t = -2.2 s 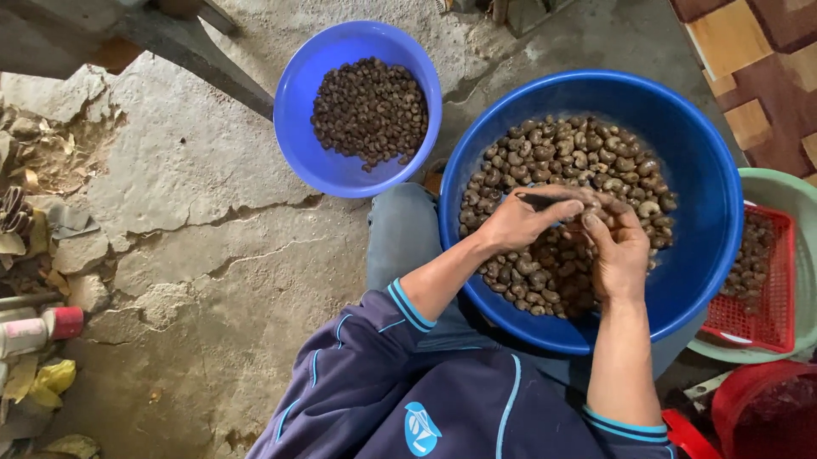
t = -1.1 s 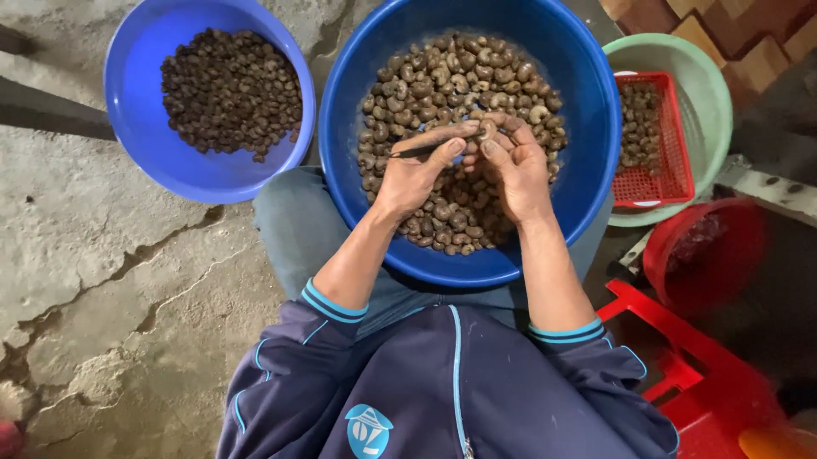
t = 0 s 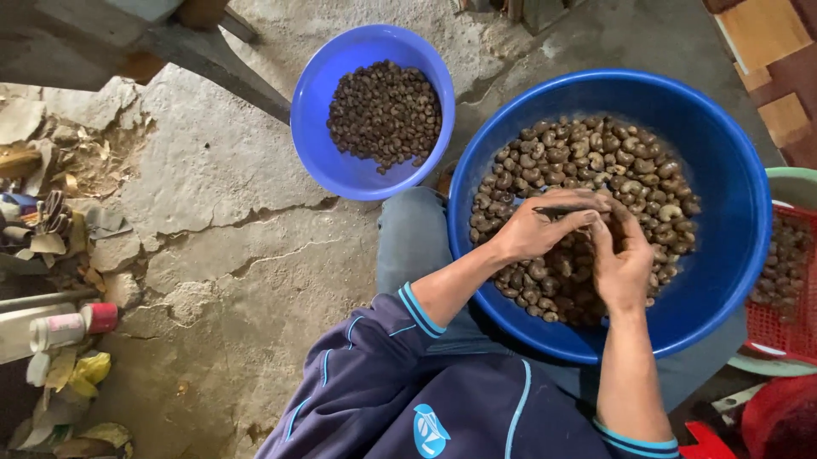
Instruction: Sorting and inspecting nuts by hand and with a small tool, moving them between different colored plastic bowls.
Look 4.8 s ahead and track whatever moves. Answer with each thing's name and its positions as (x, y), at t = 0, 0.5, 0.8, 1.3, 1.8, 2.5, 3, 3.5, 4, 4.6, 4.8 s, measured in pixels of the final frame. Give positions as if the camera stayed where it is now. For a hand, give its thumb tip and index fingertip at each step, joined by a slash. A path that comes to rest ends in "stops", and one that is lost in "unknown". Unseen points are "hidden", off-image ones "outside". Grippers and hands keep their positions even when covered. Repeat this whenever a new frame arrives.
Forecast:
small black-handled knife: (563, 210) (560, 214) (561, 216) (558, 214) (559, 201) (558, 172) (552, 170) (575, 197) (573, 199) (572, 194) (567, 194)
left hand: (589, 211)/(606, 197) (591, 220)/(608, 213) (590, 225)/(605, 214) (587, 222)/(602, 211) (604, 206)/(605, 206) (582, 172)/(589, 160) (582, 172)/(588, 159) (606, 203)/(618, 195) (606, 209)/(620, 203) (608, 199)/(623, 194) (614, 208)/(624, 201)
right hand: (599, 221)/(604, 198) (616, 227)/(609, 202) (620, 227)/(610, 203) (621, 226)/(606, 202) (627, 220)/(622, 203) (775, 247)/(799, 228) (556, 243)/(551, 220) (621, 210)/(622, 189) (613, 222)/(629, 195) (606, 218)/(632, 200) (605, 222)/(622, 215)

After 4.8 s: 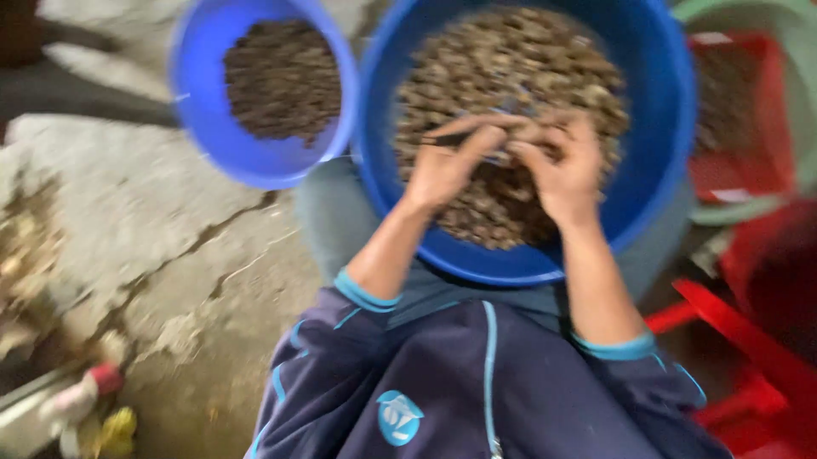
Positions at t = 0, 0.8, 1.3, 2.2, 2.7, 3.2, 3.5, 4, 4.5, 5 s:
small black-handled knife: (457, 138) (460, 149) (466, 153) (446, 139) (437, 114) (446, 120) (446, 122) (479, 142) (474, 147) (471, 147)
left hand: (506, 136)/(515, 126) (494, 148)/(510, 132) (496, 152)/(514, 136) (468, 124)/(484, 129) (459, 106)/(466, 87) (464, 111)/(475, 95) (463, 116)/(475, 99) (499, 142)/(512, 127) (498, 147)/(513, 133) (497, 150)/(509, 127)
right hand: (516, 149)/(530, 136) (520, 154)/(526, 138) (533, 151)/(524, 132) unknown

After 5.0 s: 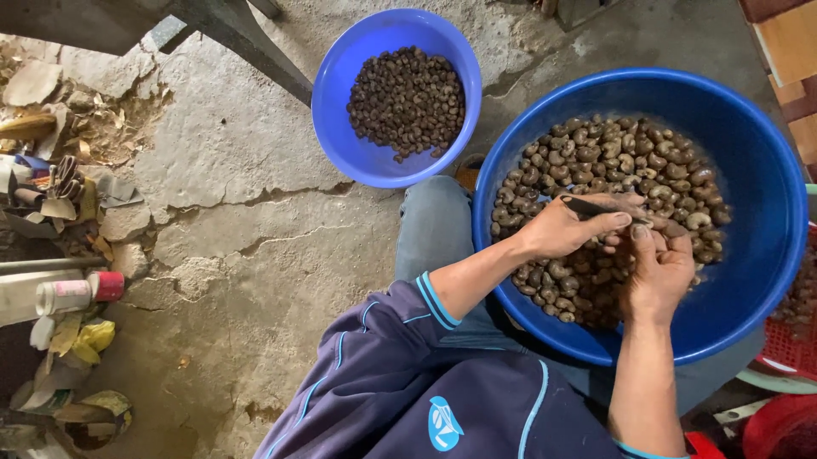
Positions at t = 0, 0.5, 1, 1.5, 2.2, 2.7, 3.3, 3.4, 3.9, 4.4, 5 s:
small black-handled knife: (592, 209) (588, 207) (591, 209) (589, 210) (589, 207) (588, 203) (576, 179) (576, 181) (562, 171) (586, 188) (600, 208)
brown cashew nut: (640, 224) (635, 225) (637, 225) (637, 225) (637, 227) (653, 229) outside hidden hidden hidden hidden
left hand: (621, 221)/(637, 206) (619, 218)/(635, 210) (619, 220)/(636, 213) (621, 222)/(640, 213) (620, 217)/(639, 210) (618, 212)/(633, 206) (607, 183)/(611, 177) (606, 183)/(612, 175) (599, 171)/(606, 163) (611, 192)/(621, 184) (622, 220)/(636, 209)
right hand: (642, 230)/(653, 222) (635, 232)/(644, 226) (640, 232)/(632, 227) (639, 233)/(628, 225) (638, 233)/(629, 223) (652, 240)/(647, 231) outside outside (622, 230)/(627, 213) (612, 241)/(628, 228) (646, 226)/(644, 209)

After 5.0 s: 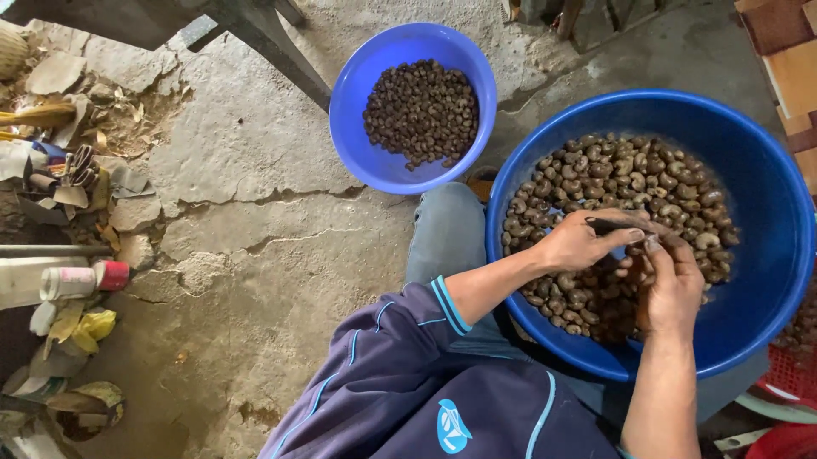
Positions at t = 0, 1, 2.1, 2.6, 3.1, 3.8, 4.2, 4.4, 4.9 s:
right hand: (656, 247)/(656, 229) (648, 251)/(668, 231) (630, 251)/(654, 244) (651, 250)/(661, 236) (655, 249)/(667, 236) (649, 251)/(663, 235) (646, 251)/(664, 237) (642, 251)/(663, 236) (639, 256)/(662, 248)

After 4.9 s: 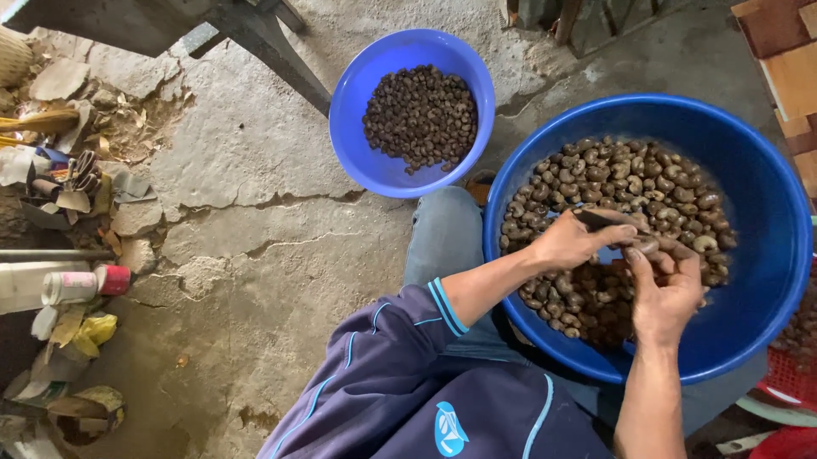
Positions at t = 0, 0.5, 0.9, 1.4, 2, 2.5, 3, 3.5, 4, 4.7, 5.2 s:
small black-handled knife: (600, 221) (591, 198) (588, 196) (592, 189) (608, 208) (612, 214) (606, 209) (607, 209) (598, 208) (602, 212) (596, 208)
brown cashew nut: (645, 246) outside hidden hidden hidden hidden hidden hidden hidden hidden hidden
brown cashew nut: hidden hidden hidden hidden (659, 213) (648, 225) (650, 223) (663, 225) (644, 224) stops
left hand: (631, 236)/(640, 228) (619, 204)/(626, 199) (622, 201)/(626, 193) (624, 191)/(631, 179) (645, 215)/(655, 207) (654, 220)/(664, 212) (647, 220)/(654, 216) (638, 218)/(646, 212) (629, 214)/(633, 205) (634, 218)/(640, 212) (630, 215)/(634, 209)
right hand: (637, 255)/(659, 246) outside outside (625, 236)/(626, 219) (660, 226)/(672, 202) (645, 233)/(664, 217) (641, 232)/(665, 220) (658, 232)/(676, 218) (641, 234)/(657, 209) (640, 231)/(665, 213) (639, 234)/(663, 222)

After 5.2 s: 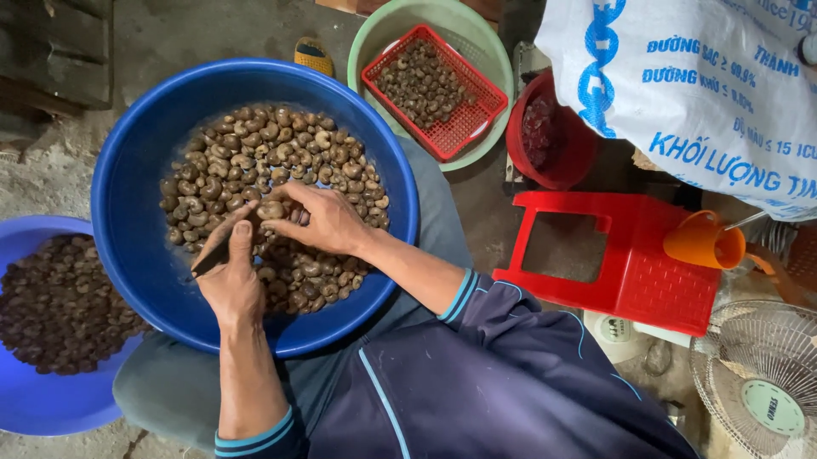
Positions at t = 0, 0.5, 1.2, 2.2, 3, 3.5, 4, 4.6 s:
small black-handled knife: (218, 250) (213, 250) (201, 244) (212, 239) (244, 235) stops
brown cashew nut: (269, 210) (360, 143) hidden hidden hidden hidden hidden hidden
left hand: (240, 225)/(244, 213) (234, 224)/(238, 212) (213, 218)/(214, 204) (218, 222)/(221, 207) (252, 224)/(264, 207) stops
right hand: (270, 222)/(271, 195) (354, 156)/(362, 126) (400, 115)/(397, 95) (281, 209)/(280, 200) (304, 193)/(303, 183) (299, 195)/(303, 184) (299, 203)/(303, 192) (296, 205)/(295, 195)

